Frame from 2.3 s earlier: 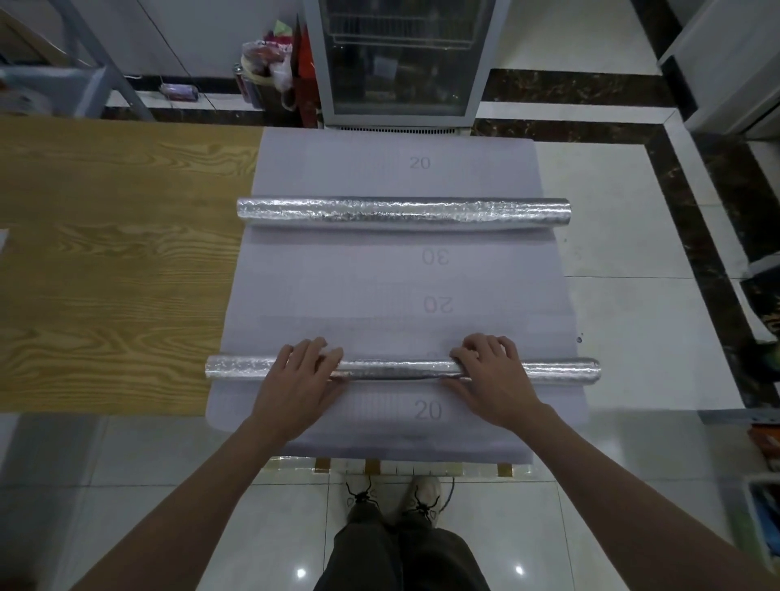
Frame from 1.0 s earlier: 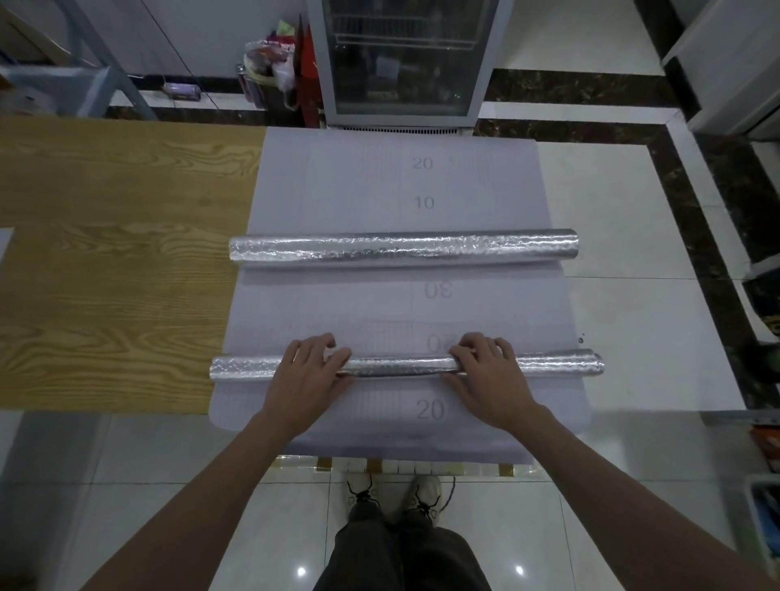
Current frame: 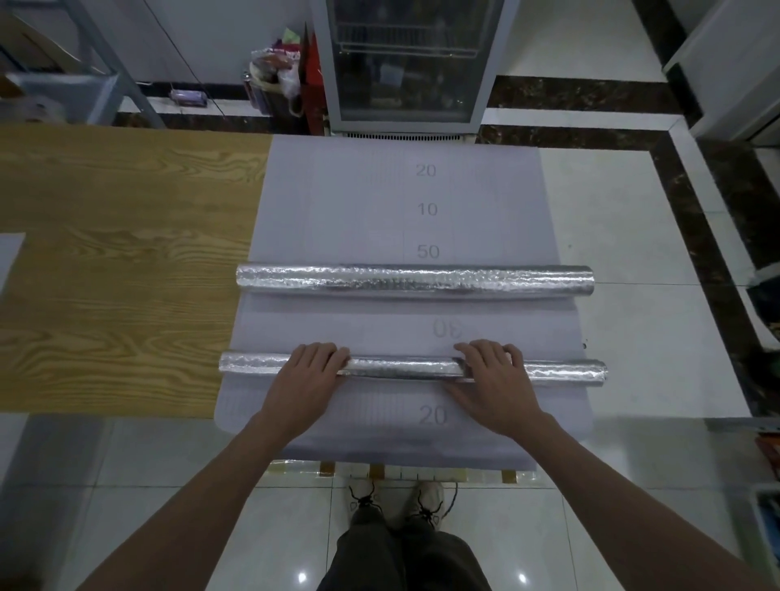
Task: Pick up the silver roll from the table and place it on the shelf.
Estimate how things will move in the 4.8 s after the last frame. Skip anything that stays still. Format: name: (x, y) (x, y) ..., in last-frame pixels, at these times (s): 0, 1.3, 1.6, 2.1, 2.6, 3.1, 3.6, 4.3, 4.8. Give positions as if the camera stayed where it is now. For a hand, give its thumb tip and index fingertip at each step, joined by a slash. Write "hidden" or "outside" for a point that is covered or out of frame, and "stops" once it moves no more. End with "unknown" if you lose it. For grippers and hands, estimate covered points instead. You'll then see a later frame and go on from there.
left hand: (338, 371)/(342, 350) (339, 375)/(335, 353) (334, 372)/(334, 352) (342, 384)/(328, 357) (323, 376)/(322, 353) (308, 387)/(311, 358) (286, 387)/(294, 360) (284, 395)/(281, 369) (283, 377)/(282, 348)
right hand: (450, 381)/(462, 353) (460, 372)/(469, 355) (461, 371)/(471, 352) (458, 374)/(470, 358) (509, 363)/(514, 356) (526, 372)/(533, 358) (532, 379)/(539, 361) (546, 389)/(551, 369) (543, 383)/(554, 363)

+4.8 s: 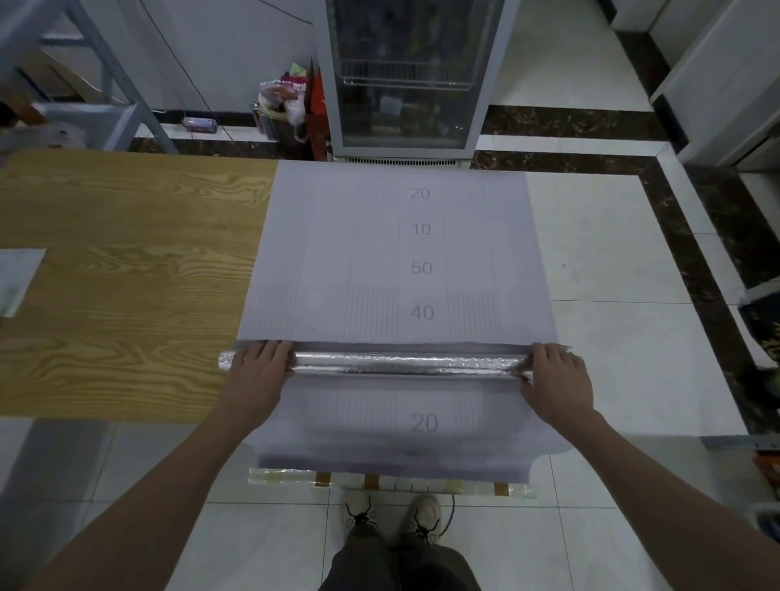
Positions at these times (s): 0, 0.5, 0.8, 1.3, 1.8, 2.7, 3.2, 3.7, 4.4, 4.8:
silver foil roll: (401, 363) (400, 365) (399, 361) (397, 356) (406, 321) outside outside outside hidden hidden
left hand: (283, 385)/(282, 357) (291, 383)/(291, 367) (288, 374)/(295, 361) (286, 360)/(295, 353) (295, 312)/(296, 317) outside outside outside unknown
right hand: (530, 393)/(540, 373) (522, 385)/(526, 368) (513, 377)/(515, 365) (510, 374)/(506, 363) (527, 343)/(525, 324) outside unknown

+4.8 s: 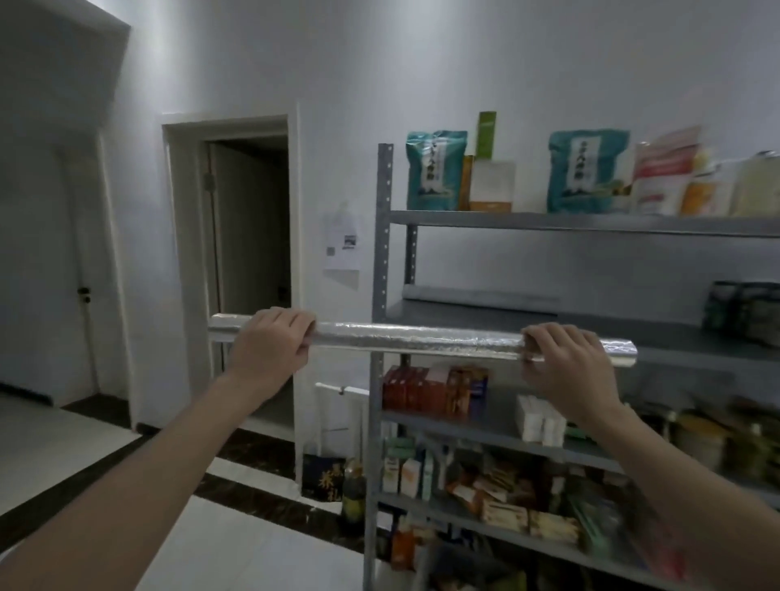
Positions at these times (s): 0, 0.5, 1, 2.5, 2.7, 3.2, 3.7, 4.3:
silver foil roll: (418, 340) (520, 339) (488, 305) (476, 309) stops
left hand: (299, 352)/(305, 328) (424, 338)/(430, 322) (418, 305)/(423, 292) (431, 305)/(432, 301) stops
right hand: (525, 361)/(530, 336) (618, 370)/(623, 344) (559, 323)/(558, 307) (519, 316)/(517, 304) (518, 313)/(515, 304) (518, 315)/(516, 307) (518, 314)/(515, 305) (525, 323)/(519, 310)

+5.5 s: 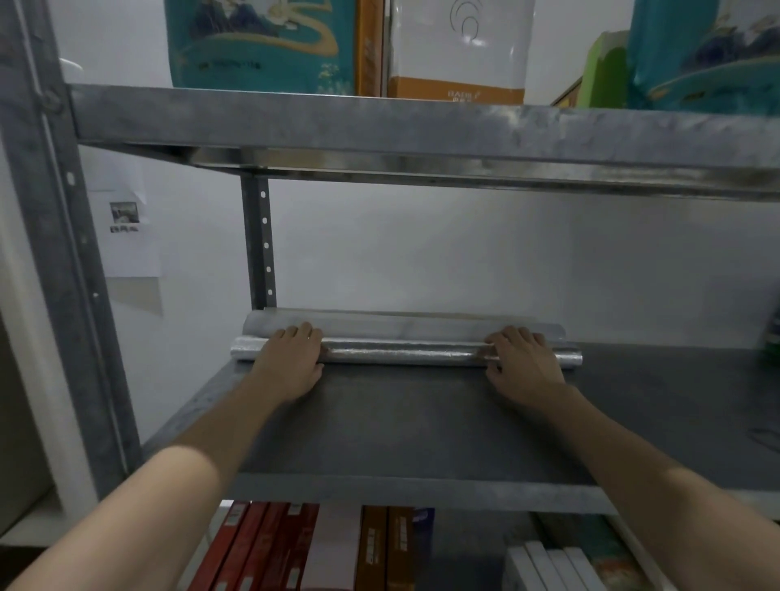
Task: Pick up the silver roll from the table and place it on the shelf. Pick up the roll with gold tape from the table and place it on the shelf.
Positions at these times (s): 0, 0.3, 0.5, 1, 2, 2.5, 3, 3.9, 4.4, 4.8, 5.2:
left hand: (323, 361)/(318, 338) (313, 361)/(309, 334) (319, 364)/(304, 333) (314, 379)/(295, 347) unknown
right hand: (495, 372)/(494, 349) (487, 371)/(488, 349) (489, 377)/(495, 357) (510, 391)/(516, 364) unknown

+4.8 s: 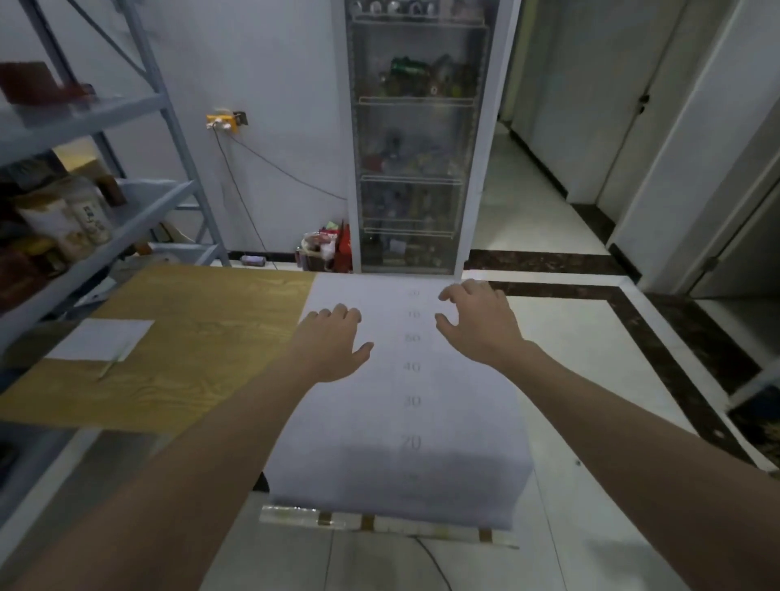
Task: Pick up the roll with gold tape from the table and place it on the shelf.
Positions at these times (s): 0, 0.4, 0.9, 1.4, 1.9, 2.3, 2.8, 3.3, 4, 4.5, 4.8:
white sheet roll with gold tape patches: (388, 524) (388, 524) (388, 524) (386, 537) (382, 546) (384, 557) (383, 561) (381, 563) (380, 559) (378, 550) (380, 546)
left hand: (372, 339)/(356, 317) (365, 426)/(356, 407) (346, 523)/(342, 513) (339, 545)/(334, 533) (330, 549)/(339, 543) (341, 556)/(338, 550) (337, 548)/(327, 549) (331, 553)/(322, 549) (324, 550)/(311, 547) (319, 542)/(311, 536) (322, 541)/(313, 527)
right hand: (436, 311)/(442, 295) (421, 397)/(427, 385) (415, 520)/(415, 507) (411, 554)/(411, 543) (421, 549)/(418, 543) (412, 563)/(415, 551) (418, 556)/(425, 554) (419, 564)/(429, 556) (423, 558)/(435, 551) (425, 554)/(436, 542) (429, 549)/(442, 537)

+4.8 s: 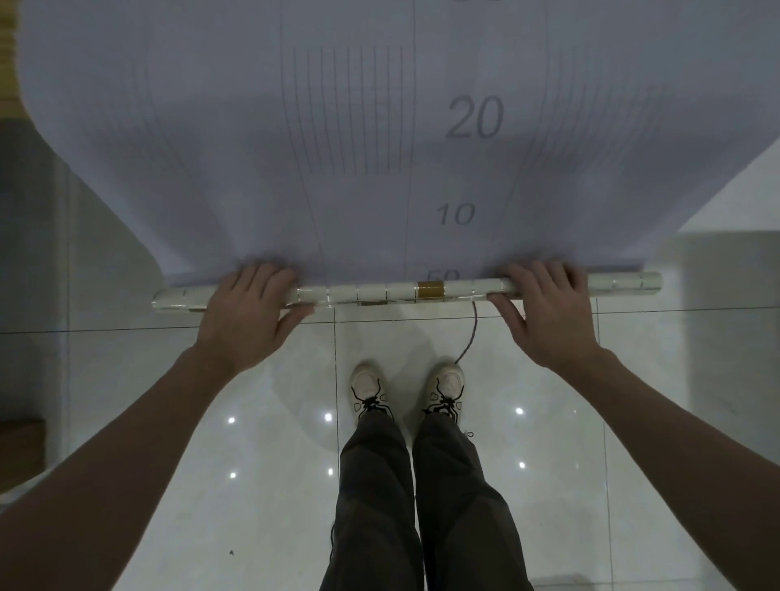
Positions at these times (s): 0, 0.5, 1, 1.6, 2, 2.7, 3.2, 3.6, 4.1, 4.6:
white sheet roll with gold tape patches: (407, 291) (407, 286) (403, 274) (400, 271) (399, 263) (397, 245) (403, 240) (401, 233) (396, 220) (402, 198)
left hand: (308, 294)/(286, 275) (311, 292)/(282, 272) (308, 281)/(283, 261) (304, 277)/(277, 256) (303, 274)/(273, 248) (300, 248)/(276, 233) (305, 247)/(279, 222) (292, 237)/(272, 212) (283, 231)/(262, 193) (282, 209)/(252, 175)
right hand: (492, 289)/(513, 269) (494, 276)/(516, 261) (495, 271)/(514, 254) (488, 269)/(515, 247) (495, 261)/(511, 242) (479, 247)/(508, 224) (477, 240)/(510, 214) (477, 236)/(511, 207) (483, 221)/(509, 198) (489, 201)/(525, 173)

